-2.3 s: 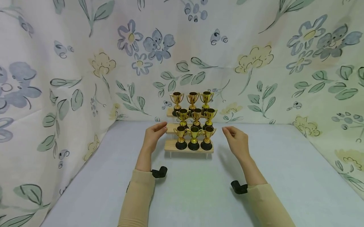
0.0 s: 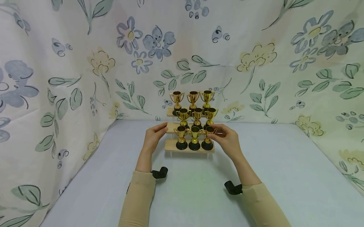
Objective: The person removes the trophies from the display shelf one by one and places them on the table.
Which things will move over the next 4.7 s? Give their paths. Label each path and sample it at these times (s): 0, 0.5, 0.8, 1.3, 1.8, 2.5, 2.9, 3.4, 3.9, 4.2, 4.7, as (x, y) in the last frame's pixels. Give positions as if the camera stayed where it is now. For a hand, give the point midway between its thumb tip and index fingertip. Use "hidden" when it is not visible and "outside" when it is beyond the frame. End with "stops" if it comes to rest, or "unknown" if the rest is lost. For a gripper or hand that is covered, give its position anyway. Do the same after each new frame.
small copper-gold trophy with black base: (208, 138) (211, 138) (215, 137) (219, 135) (223, 133) stops
right hand: (209, 131) (213, 130) (216, 128) (222, 126) (226, 125) (225, 125) (225, 126) (225, 127) (225, 127) (227, 125) (236, 119)

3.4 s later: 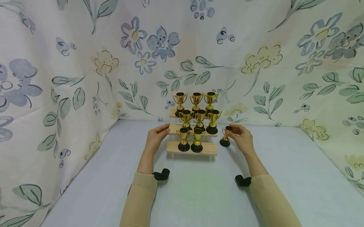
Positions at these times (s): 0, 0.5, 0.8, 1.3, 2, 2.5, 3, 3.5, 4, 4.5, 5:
right hand: (228, 129) (228, 129) (230, 127) (240, 122) (231, 121) (217, 127) (201, 131) (198, 132) (197, 132) (197, 133) (200, 133)

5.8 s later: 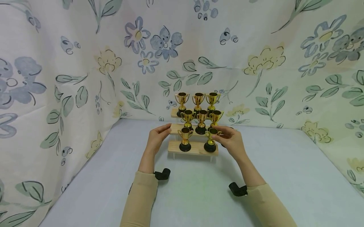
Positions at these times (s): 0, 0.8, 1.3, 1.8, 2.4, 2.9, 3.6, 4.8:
small yellow-gold trophy with black base: (211, 139) (223, 139) (230, 139) (237, 139) (242, 139) stops
right hand: (213, 132) (227, 131) (234, 132) (241, 131) (246, 131) stops

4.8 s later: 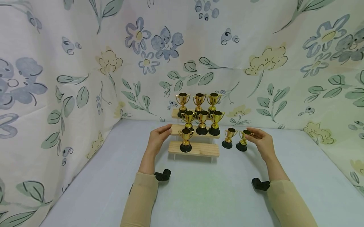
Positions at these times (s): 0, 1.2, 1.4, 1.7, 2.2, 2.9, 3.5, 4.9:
right hand: (246, 132) (251, 124) (250, 121) (242, 121) (219, 125) (194, 130) (187, 133) (188, 133)

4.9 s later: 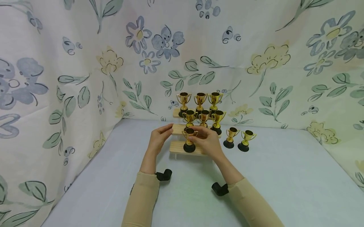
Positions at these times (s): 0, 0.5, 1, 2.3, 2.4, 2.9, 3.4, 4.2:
small copper-gold trophy with black base: (189, 139) (195, 140) (202, 140) (231, 140) (234, 140) (246, 140) (254, 141) (263, 142)
right hand: (189, 133) (195, 133) (203, 134) (235, 133) (239, 132) (251, 133) (258, 134) (268, 136)

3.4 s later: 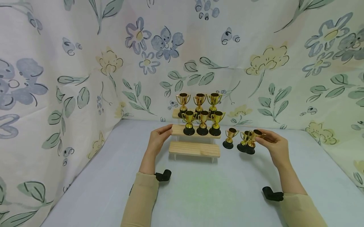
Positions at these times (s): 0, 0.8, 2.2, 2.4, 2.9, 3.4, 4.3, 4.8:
small copper-gold trophy with black base: (253, 142) (261, 143) stops
right hand: (257, 134) (267, 136) (265, 138) (265, 138) (265, 138) (271, 133) (264, 116) (238, 113)

